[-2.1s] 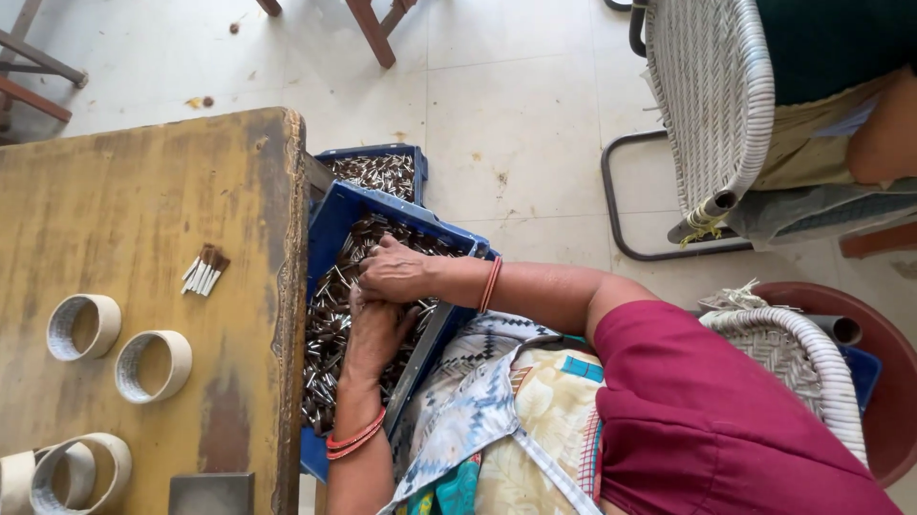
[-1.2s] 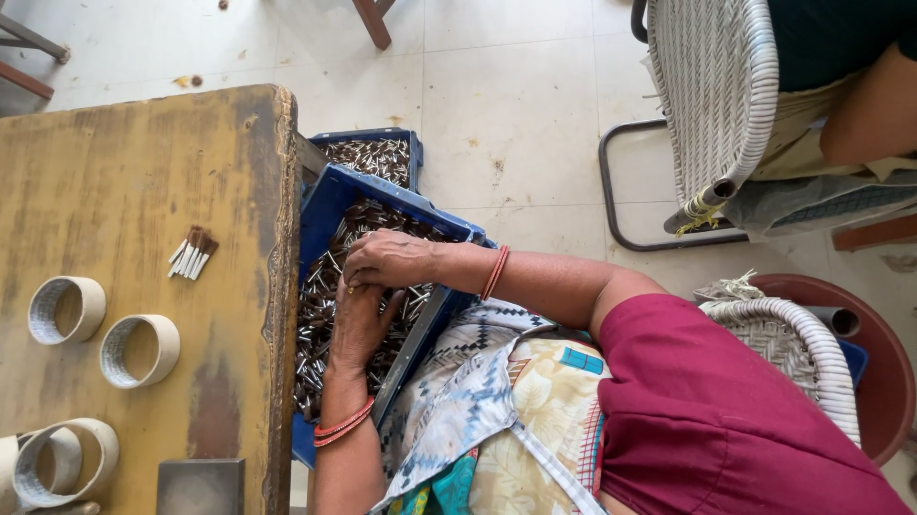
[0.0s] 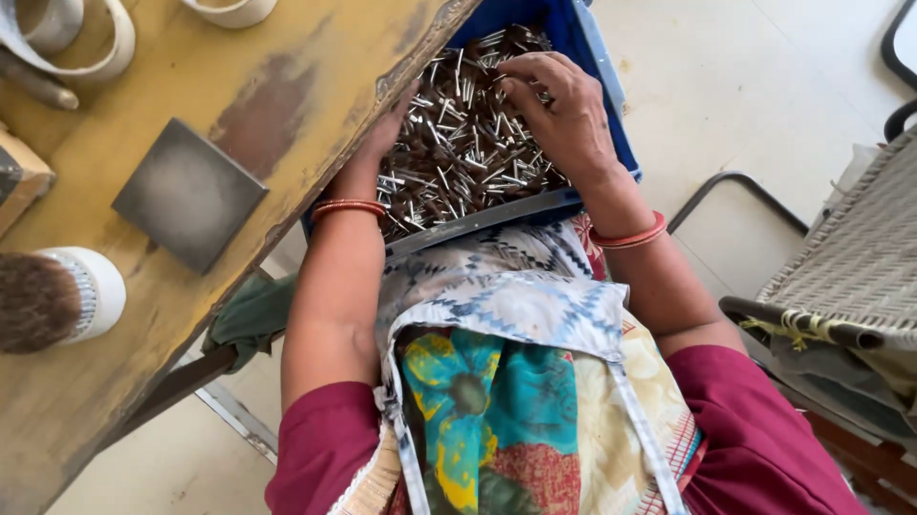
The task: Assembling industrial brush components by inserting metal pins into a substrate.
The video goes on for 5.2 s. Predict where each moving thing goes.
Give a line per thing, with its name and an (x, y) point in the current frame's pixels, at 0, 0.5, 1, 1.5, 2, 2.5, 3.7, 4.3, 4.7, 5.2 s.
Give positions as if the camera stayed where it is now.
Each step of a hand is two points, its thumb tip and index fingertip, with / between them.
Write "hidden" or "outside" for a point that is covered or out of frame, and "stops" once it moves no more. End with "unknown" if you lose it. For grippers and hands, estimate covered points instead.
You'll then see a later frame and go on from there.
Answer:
bundle of brown-bristled metal brush tips: hidden hidden (480, 98) (464, 113) (476, 124) (458, 103) (457, 135) (447, 129) (452, 137) (455, 115)
left hand: (425, 89)/(387, 48) (476, 185)/(459, 103) (481, 150)/(475, 118) (462, 80)/(482, 102) (495, 147)/(493, 132) (475, 128)/(472, 115) (488, 142)/(476, 112) (451, 91)/(458, 97) (451, 87)/(464, 100) (486, 130)/(460, 81)
right hand: (504, 83)/(504, 64) (495, 82)/(495, 63) (475, 123)/(479, 57) (476, 125)/(469, 99) (483, 116)/(474, 100) (472, 119)/(472, 87) (472, 141)/(461, 118) (485, 156)/(447, 127) (471, 150)/(461, 128) (457, 138)/(447, 92)

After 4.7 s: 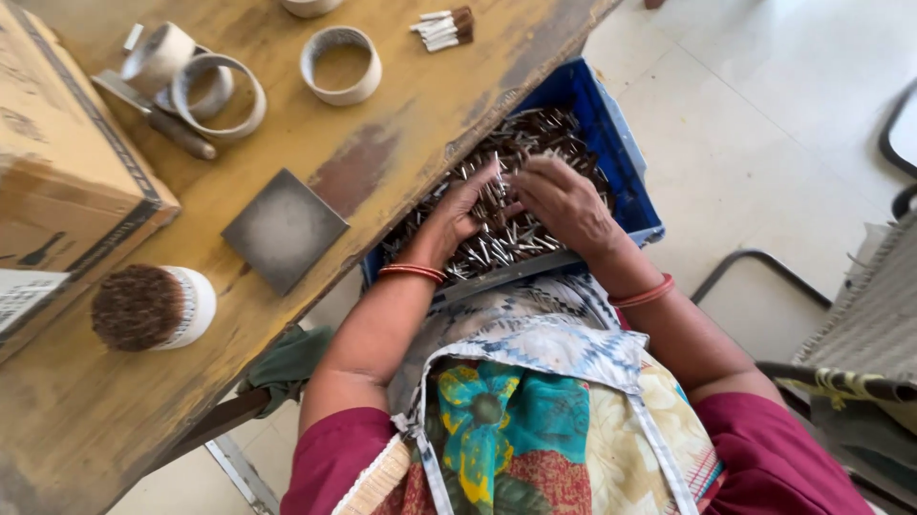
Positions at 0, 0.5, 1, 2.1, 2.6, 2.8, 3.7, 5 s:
bundle of brown-bristled metal brush tips: (491, 196) (500, 175) (504, 174) (498, 186) (492, 176) (492, 186) (488, 204) (478, 190)
left hand: (494, 155)/(503, 167) (523, 190)/(503, 150) (522, 201)/(510, 163) (511, 161)/(517, 167) (519, 179)/(506, 170) (510, 163)/(509, 166) (500, 169)/(503, 165) (463, 162)/(478, 171)
right hand: (515, 201)/(509, 182) (504, 190)/(499, 154) (513, 194)/(499, 181) (518, 198)/(518, 187) (531, 173)/(527, 161) (515, 192)/(513, 174) (520, 167)/(511, 168) (471, 235)/(472, 212)

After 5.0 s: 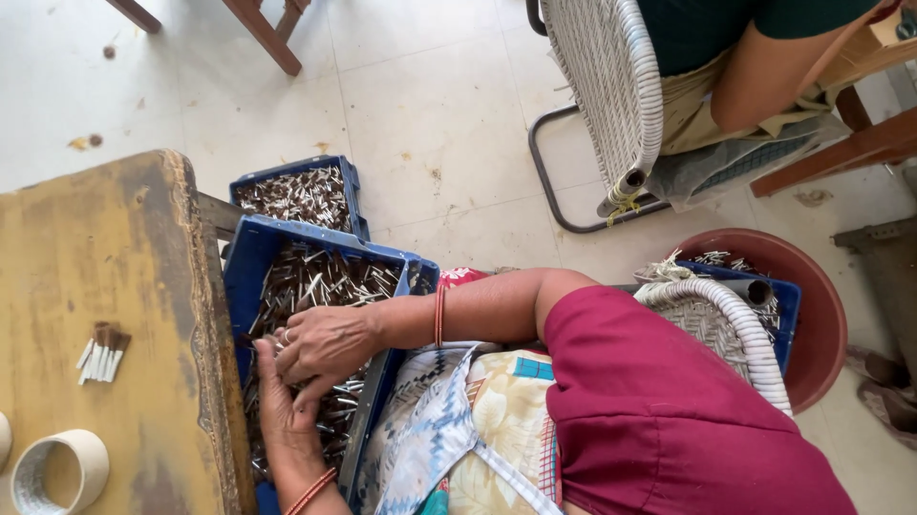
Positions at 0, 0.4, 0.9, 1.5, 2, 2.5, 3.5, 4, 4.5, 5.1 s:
bundle of brown-bristled metal brush tips: (287, 358) (291, 367) (294, 368) (274, 377) (286, 370) (298, 375) (270, 344) (267, 349) (278, 345) (282, 345)
left hand: (254, 351)/(278, 338) (314, 349)/(305, 332) (323, 351)/(306, 341) (292, 351)/(280, 339) (313, 350)/(294, 343) (278, 350)/(283, 338) (301, 328)/(293, 315) (282, 325)/(284, 310) (279, 316)/(286, 304) (261, 311)/(283, 297)
right hand: (311, 398)/(295, 381) (309, 399)/(265, 365) (305, 373)/(285, 370) (283, 383)/(254, 367) (293, 372)/(261, 369) (294, 357)/(270, 352) (295, 348)/(270, 346) (280, 327)/(267, 330) (292, 341)/(258, 360) (286, 364)/(264, 354)

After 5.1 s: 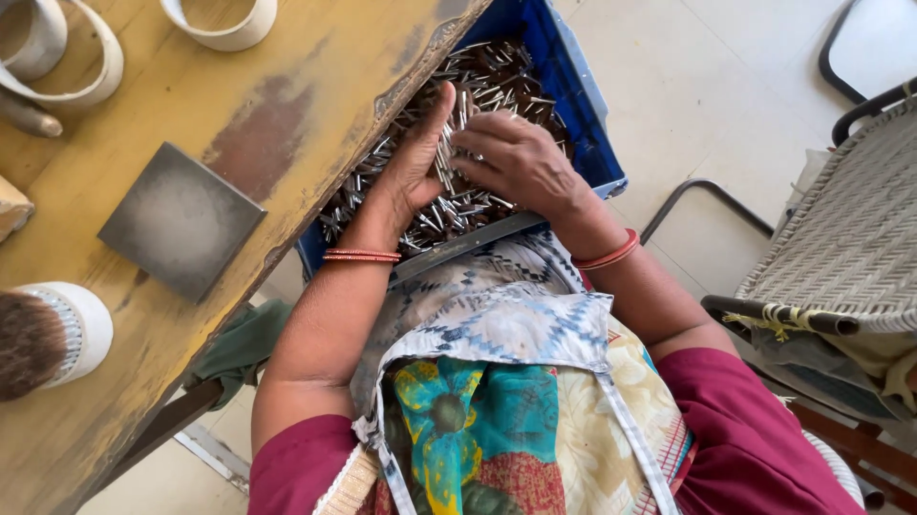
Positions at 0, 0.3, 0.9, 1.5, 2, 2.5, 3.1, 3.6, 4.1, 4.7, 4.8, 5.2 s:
bundle of brown-bristled metal brush tips: (451, 146) (446, 149) (429, 132) (426, 138) (453, 139) (445, 136) (436, 123) (436, 131) (435, 140) (459, 166) (456, 160) (448, 172)
left hand: (454, 100)/(469, 107) (481, 154)/(486, 131) (459, 133)/(456, 113) (440, 116)/(445, 116) (481, 146)/(477, 113) (459, 124)/(461, 111) (463, 128)/(455, 109) (443, 107)/(449, 110) (450, 122)/(447, 115) (483, 169)/(490, 141) (480, 163)/(488, 135) (465, 163)/(464, 131)
right hand: (460, 167)/(454, 140) (443, 193)/(427, 115) (464, 149)/(466, 135) (458, 187)/(438, 173) (449, 176)/(451, 103) (471, 149)/(469, 135) (464, 158)/(464, 141) (467, 158)/(446, 145) (469, 143)/(469, 128) (448, 202)/(436, 119) (437, 204)/(430, 114) (442, 206)/(425, 117)

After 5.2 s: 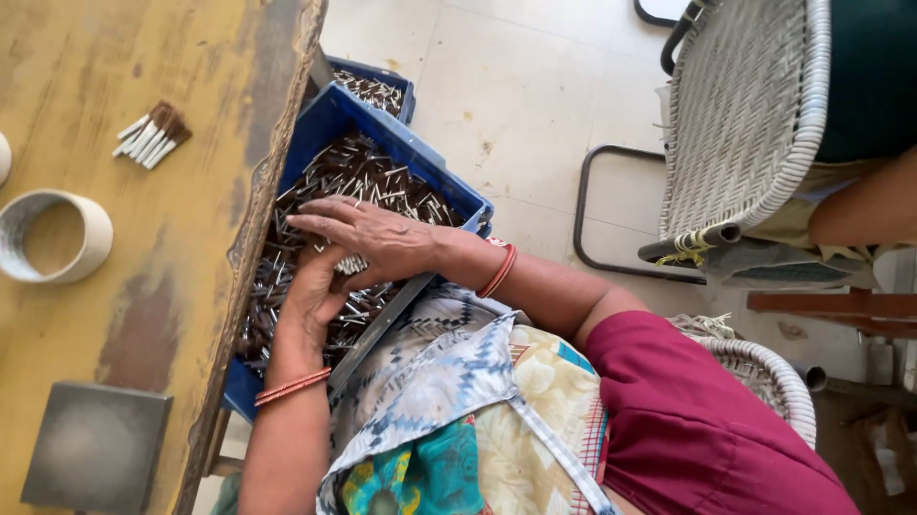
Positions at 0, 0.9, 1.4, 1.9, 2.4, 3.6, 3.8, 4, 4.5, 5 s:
bundle of brown-bristled metal brush tips: (341, 255) (375, 238) (395, 233) (394, 242) (382, 246) (341, 222) (325, 207) (328, 205) (357, 208) (361, 209)
left hand: (356, 239)/(348, 209) (399, 245)/(346, 179) (413, 247)/(352, 174) (420, 253)/(348, 182) (413, 257)/(340, 183) (360, 212)/(366, 192) (324, 193)/(339, 184) (346, 196)/(354, 184) (384, 215)/(331, 158) (387, 220)/(348, 161)
right hand: (345, 288)/(292, 222) (361, 227)/(358, 218) (379, 224)/(377, 220) (377, 222)/(374, 219) (369, 236)/(360, 225) (352, 257)/(315, 202) (352, 248)/(330, 241) (357, 214)/(354, 206) (359, 215)/(350, 191) (369, 192)/(371, 181)

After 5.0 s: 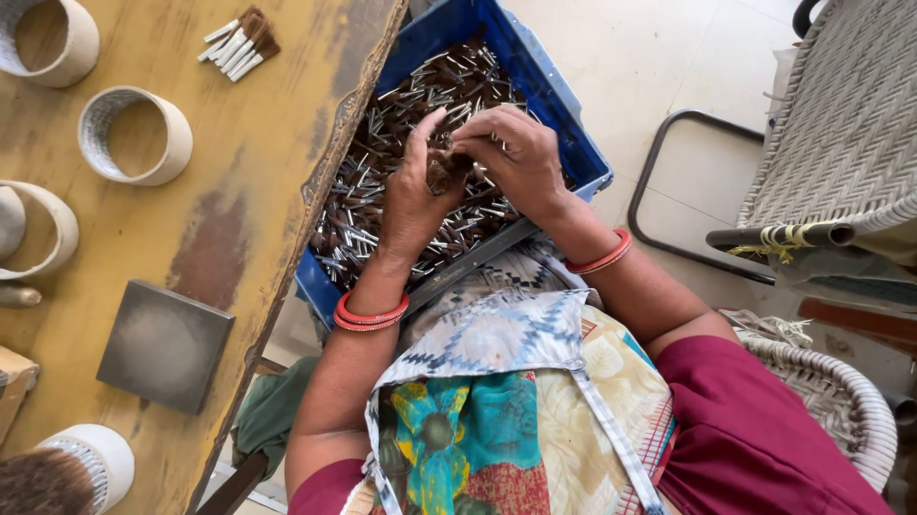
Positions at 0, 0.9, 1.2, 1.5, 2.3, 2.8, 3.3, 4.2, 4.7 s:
bundle of brown-bristled metal brush tips: (447, 164) (463, 170) (413, 151) (429, 162) (435, 159) (458, 174) (472, 192) (183, 153) (176, 110)
cream cardboard tape ring: (135, 136) (135, 136) (135, 136) (135, 136) (135, 136) (135, 136) (135, 136) (208, 171) (206, 130)
left hand: (469, 177)/(439, 110) (473, 176)/(443, 97) (438, 145)/(430, 124) (466, 180)/(462, 141) (452, 161)/(409, 104) (487, 181)/(409, 86) (260, 153)/(151, 128) (269, 181)/(44, 152) (366, 217)/(343, 176)
right hand: (459, 147)/(463, 135) (456, 136)/(460, 129) (450, 173)/(448, 157) (441, 209)/(406, 138) (460, 150)/(451, 114) (436, 206)/(456, 175) (458, 163)/(468, 165) (193, 184)/(162, 157) unknown

